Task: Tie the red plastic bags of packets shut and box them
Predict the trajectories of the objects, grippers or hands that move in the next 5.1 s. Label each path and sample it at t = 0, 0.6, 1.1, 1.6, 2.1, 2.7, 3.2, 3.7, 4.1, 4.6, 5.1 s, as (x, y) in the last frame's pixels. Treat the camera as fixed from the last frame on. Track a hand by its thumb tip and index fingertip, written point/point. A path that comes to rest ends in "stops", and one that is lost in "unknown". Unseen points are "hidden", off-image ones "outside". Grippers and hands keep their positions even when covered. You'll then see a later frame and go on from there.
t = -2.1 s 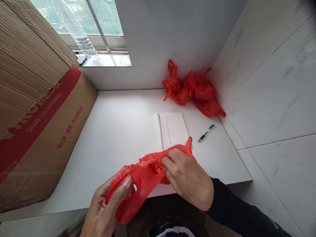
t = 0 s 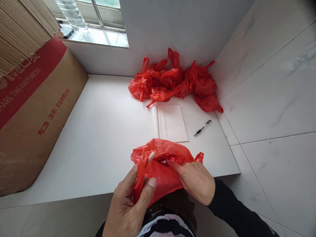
red plastic bag of packets: (162, 168) (157, 161) (169, 163) (162, 171) (157, 172) (158, 170) (156, 174) (159, 171) (151, 167) (123, 124) (92, 79)
left hand: (154, 175)/(151, 154) (136, 180)/(125, 159) (167, 178)/(156, 146) (157, 160)/(165, 157) (153, 166)/(162, 166) (145, 169)/(160, 156) (146, 170)/(158, 165) (143, 170)/(154, 155) (117, 179)/(124, 165) unknown
right hand: (181, 171)/(171, 164) (194, 158)/(199, 137) (206, 175)/(208, 168) (185, 163)/(179, 163) (172, 147)/(159, 149) (167, 156)/(166, 154) (162, 162)/(158, 163) (177, 146)/(175, 149) (186, 147)/(184, 150) unknown

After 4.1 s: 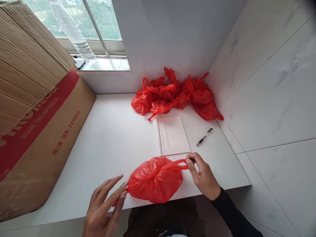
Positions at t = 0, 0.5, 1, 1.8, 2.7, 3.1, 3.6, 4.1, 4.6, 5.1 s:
red plastic bag of packets: (157, 180) (128, 138) (102, 100) stops

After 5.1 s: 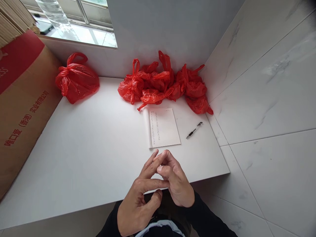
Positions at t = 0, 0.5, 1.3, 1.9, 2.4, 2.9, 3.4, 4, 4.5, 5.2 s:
left hand: (155, 191)/(178, 187) (157, 193)/(179, 186) (157, 196)/(179, 186) (159, 196)/(179, 189) (155, 201)/(174, 198) (153, 204)/(173, 198) (156, 201)/(172, 194) (146, 170)/(134, 147) (192, 196)/(196, 200) (113, 148)/(127, 144)
right hand: (157, 168)/(159, 167) (159, 167)/(159, 166) (160, 170)/(162, 169) (161, 170)/(163, 169) (162, 173)/(160, 172) (162, 174)/(162, 174) (164, 169)/(162, 176) (186, 164)/(182, 150) (189, 159)/(183, 146) (172, 141)/(159, 144)

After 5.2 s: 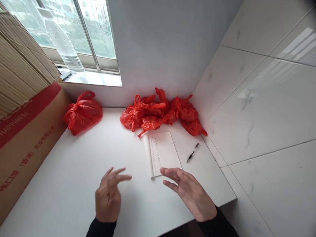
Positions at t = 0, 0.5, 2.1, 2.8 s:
red plastic bag of packets: (131, 118) (128, 119) hidden (142, 181)
left hand: (120, 181)/(133, 174) (115, 183)/(114, 170) unknown
right hand: (178, 170)/(166, 173) (134, 121)/(137, 114) (157, 168)/(156, 162) (161, 179)/(157, 178)

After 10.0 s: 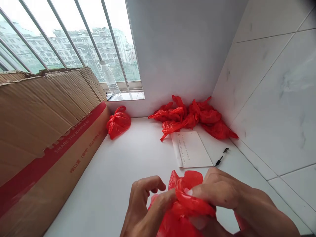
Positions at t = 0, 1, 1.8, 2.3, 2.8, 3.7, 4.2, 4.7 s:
red plastic bag of packets: hidden (173, 202) (168, 207) (170, 202) (173, 200) (133, 115) stops
small knotted red plastic bag: (171, 127) (171, 127) (171, 127) (171, 127) (171, 127) (171, 127) (184, 123) (183, 121)

